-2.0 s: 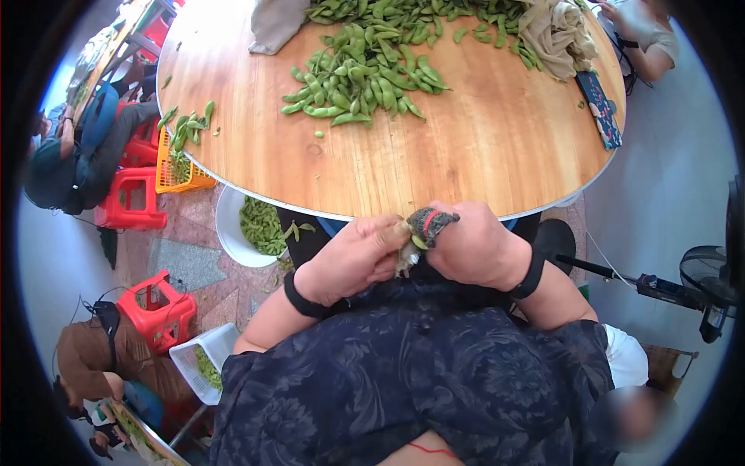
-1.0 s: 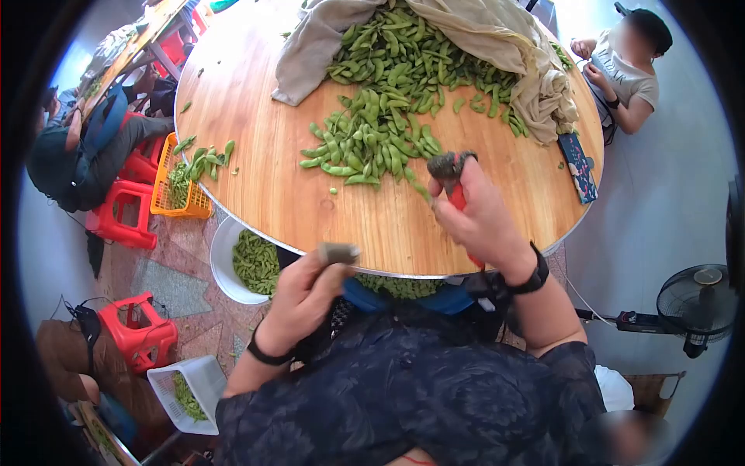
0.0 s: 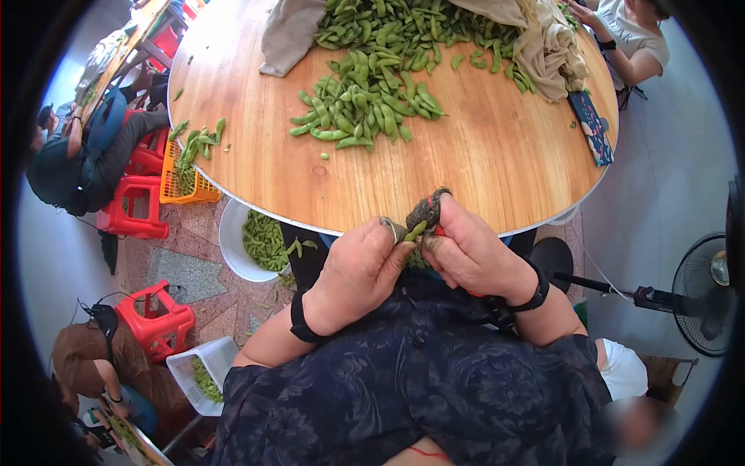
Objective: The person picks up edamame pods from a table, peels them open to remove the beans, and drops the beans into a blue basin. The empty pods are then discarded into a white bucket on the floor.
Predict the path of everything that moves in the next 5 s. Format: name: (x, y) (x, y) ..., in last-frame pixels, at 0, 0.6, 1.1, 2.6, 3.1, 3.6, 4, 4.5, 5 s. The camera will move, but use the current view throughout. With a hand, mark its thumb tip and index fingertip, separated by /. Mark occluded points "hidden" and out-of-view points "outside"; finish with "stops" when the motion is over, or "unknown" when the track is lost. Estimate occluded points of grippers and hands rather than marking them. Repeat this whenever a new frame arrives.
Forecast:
small red-handled knife: (442, 235) (450, 278) (442, 253) (487, 182) (453, 210) (452, 250) (453, 261) (446, 290) (438, 260)
green edamame pod: (414, 232) (415, 231) (409, 250) hidden hidden hidden hidden hidden hidden
green edamame pod: hidden hidden hidden (439, 147) (392, 206) (410, 223) (415, 237) (406, 237) (395, 247)
left hand: (410, 246)/(395, 245) (411, 249)/(389, 246) (398, 249)/(387, 269) (363, 236)/(369, 225) (384, 214)/(409, 218) (404, 237)/(400, 246) (410, 256)/(399, 254) (410, 251)/(387, 247) (391, 258)/(370, 269)
right hand: (430, 241)/(425, 231) (418, 231)/(412, 239) (418, 246)/(431, 229) (459, 155)/(462, 131) (441, 215)/(437, 201) (432, 230)/(415, 223) (430, 241)/(423, 235) (415, 236)/(406, 246) (418, 265)/(426, 236)

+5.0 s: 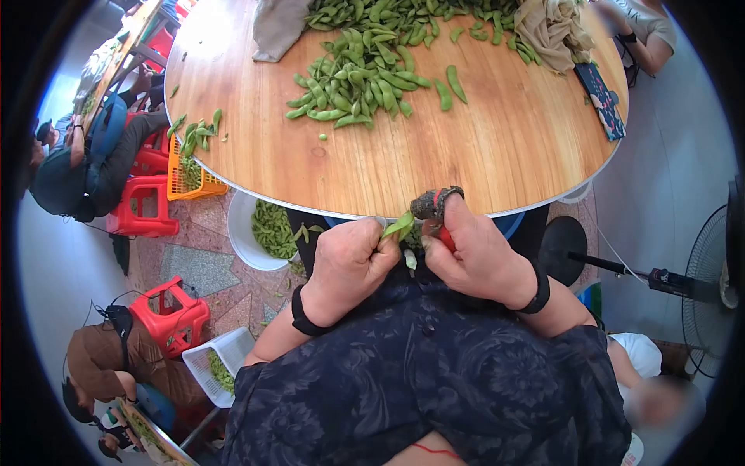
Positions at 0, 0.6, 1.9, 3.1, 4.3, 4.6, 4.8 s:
small red-handled knife: (446, 239) hidden (440, 212) (446, 230) (524, 230) (544, 230) (495, 218)
green edamame pod: (455, 83) (455, 83) (420, 215) (416, 226) (433, 241) (472, 215) (438, 230)
left hand: (395, 238)/(374, 251) (245, 249)/(227, 241) (416, 232)/(399, 234) (407, 237)/(401, 254) (416, 241)/(436, 237) (446, 237)/(463, 194) (433, 239)/(447, 215)
right hand: (424, 245)/(431, 214) (471, 93)/(478, 75) (434, 217)/(428, 206) (426, 232)/(430, 213) (468, 249)/(480, 238) (516, 211)/(506, 198) (480, 223)/(478, 207)

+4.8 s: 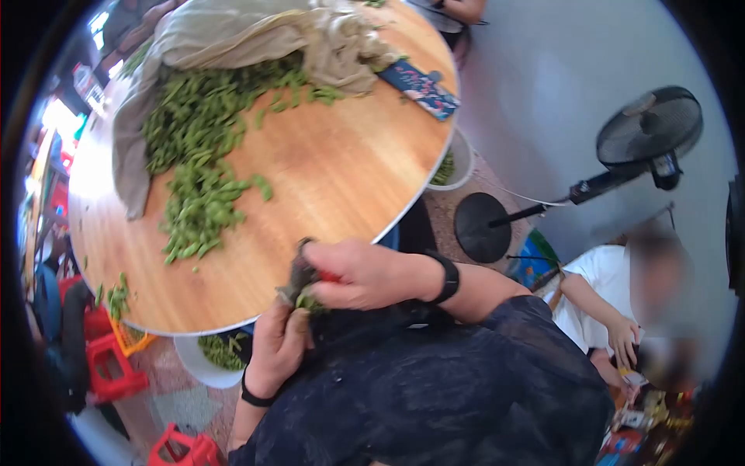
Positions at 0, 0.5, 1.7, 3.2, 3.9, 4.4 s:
small red-handled knife: (328, 276) hidden (333, 311) (307, 310) hidden hidden
green edamame pod: (263, 186) (263, 186) (293, 287) (299, 324) (282, 340) hidden
left hand: (302, 313)/(305, 287) (186, 376)/(163, 364) (279, 310)/(295, 327) (276, 323)/(284, 343) (259, 343)/(265, 357) (201, 367)/(197, 359)
right hand: (315, 289)/(311, 275) (288, 175)/(289, 160) (293, 287)/(282, 288) (297, 318)/(296, 302) (310, 311)/(313, 305) (241, 185)/(234, 170)

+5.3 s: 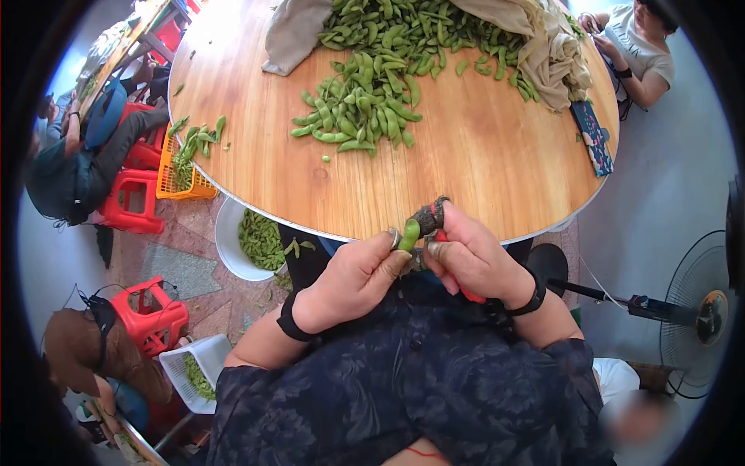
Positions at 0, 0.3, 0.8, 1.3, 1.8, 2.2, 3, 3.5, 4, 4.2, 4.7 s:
small red-handled knife: (456, 268) (439, 249) (453, 288) (447, 300) hidden hidden hidden (464, 271) (466, 292) (458, 285) (455, 295)
green edamame pod: (409, 235) (416, 252) (413, 249) (408, 257) (397, 274) hidden hidden hidden hidden hidden hidden
green edamame pod: hidden hidden hidden hidden hidden hidden (421, 245) (420, 225) (420, 250) (419, 236) (412, 243)
left hand: (405, 256)/(402, 261) (403, 266)/(390, 262) (407, 262)/(409, 278) (399, 260)/(383, 276) (393, 277)/(370, 288) (266, 269)/(254, 267) (410, 258)/(401, 263) (405, 244)/(401, 272) (407, 264)/(414, 279) (404, 247)/(412, 267) (392, 237)/(399, 268)
right hand: (433, 244)/(422, 241) (433, 256)/(426, 253) (418, 246)/(410, 250) (414, 261)/(408, 260) (424, 273)/(431, 258) (437, 136)/(442, 124) (448, 249)/(438, 213) (442, 233)/(425, 226) (433, 256)/(420, 255) (425, 232)/(414, 236) (421, 244)/(420, 250)

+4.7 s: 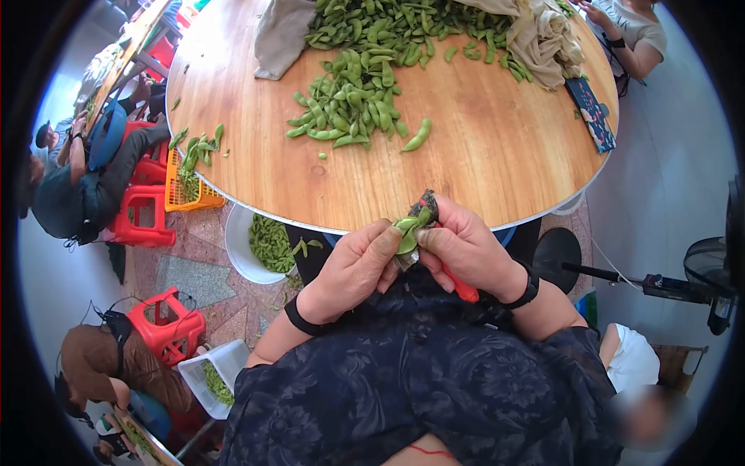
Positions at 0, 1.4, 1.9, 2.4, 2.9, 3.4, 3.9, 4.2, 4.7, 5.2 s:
small red-handled knife: (456, 281) hidden (487, 236) (481, 243) (466, 246) (464, 227) (461, 207) (459, 194) (467, 238) (477, 262)
green edamame pod: (410, 231) (430, 247) (459, 230) (438, 234) (436, 250) hidden hidden hidden hidden hidden
green edamame pod: (418, 136) (418, 136) (418, 136) (418, 136) (418, 136) (422, 145) (431, 157) (413, 185) (420, 210) (430, 228)
left hand: (389, 226)/(399, 257) (420, 243)/(443, 243) (450, 255)/(455, 207) (436, 241)/(440, 242) (435, 258)/(435, 262) (244, 261)/(236, 240) (406, 209)/(402, 165) (414, 207)/(417, 200) (415, 228)/(408, 228) (414, 236)/(426, 252)
right hand: (418, 231)/(418, 237) (444, 261)/(450, 256) (470, 238)/(483, 231) (473, 245)/(479, 229) (457, 260)/(457, 242) (425, 124)/(435, 106) (429, 133)/(437, 119) (429, 179)/(430, 163) (441, 217)/(435, 215) (439, 227)/(430, 227)

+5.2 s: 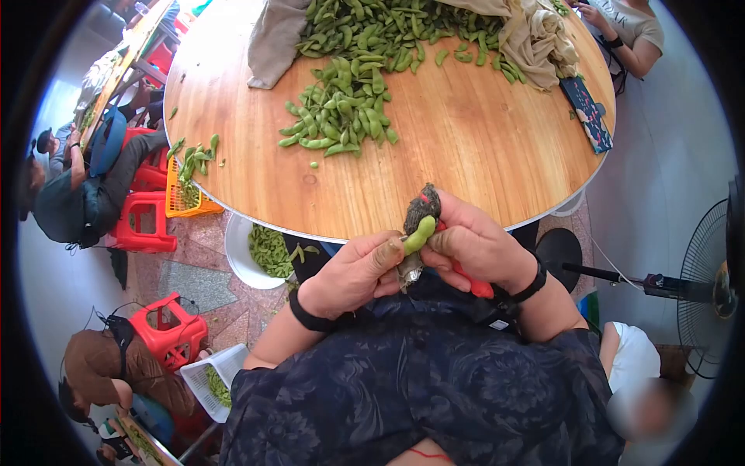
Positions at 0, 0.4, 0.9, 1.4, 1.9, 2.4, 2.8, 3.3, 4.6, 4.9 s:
small red-handled knife: (464, 270) (453, 281) (435, 247) (461, 247) (487, 246) (514, 246) (475, 217) (415, 178) hidden (438, 253)
green edamame pod: (419, 235) (407, 223) (408, 241) (402, 272) (403, 269) (468, 236) (314, 245) hidden hidden hidden
green edamame pod: (391, 135) (391, 135) (391, 135) (391, 135) (391, 135) (391, 135) (391, 135) (379, 179) (393, 268) (405, 253)
left hand: (402, 245)/(415, 259) (407, 246)/(396, 246) (405, 262)/(394, 272) (392, 284)/(381, 288) (390, 266)/(396, 263) (429, 253)/(445, 220) (308, 259)/(307, 235) (321, 247)/(337, 234) (374, 246)/(385, 266) (399, 259)/(395, 264)
right hand: (427, 236)/(417, 235) (419, 226)/(412, 234) (419, 249)/(430, 227) (423, 265)/(429, 258) (419, 279)/(423, 268) (489, 240)/(489, 234) (418, 143)/(424, 131) (388, 181)/(375, 155) (408, 264)/(388, 248) (422, 263)/(425, 243)

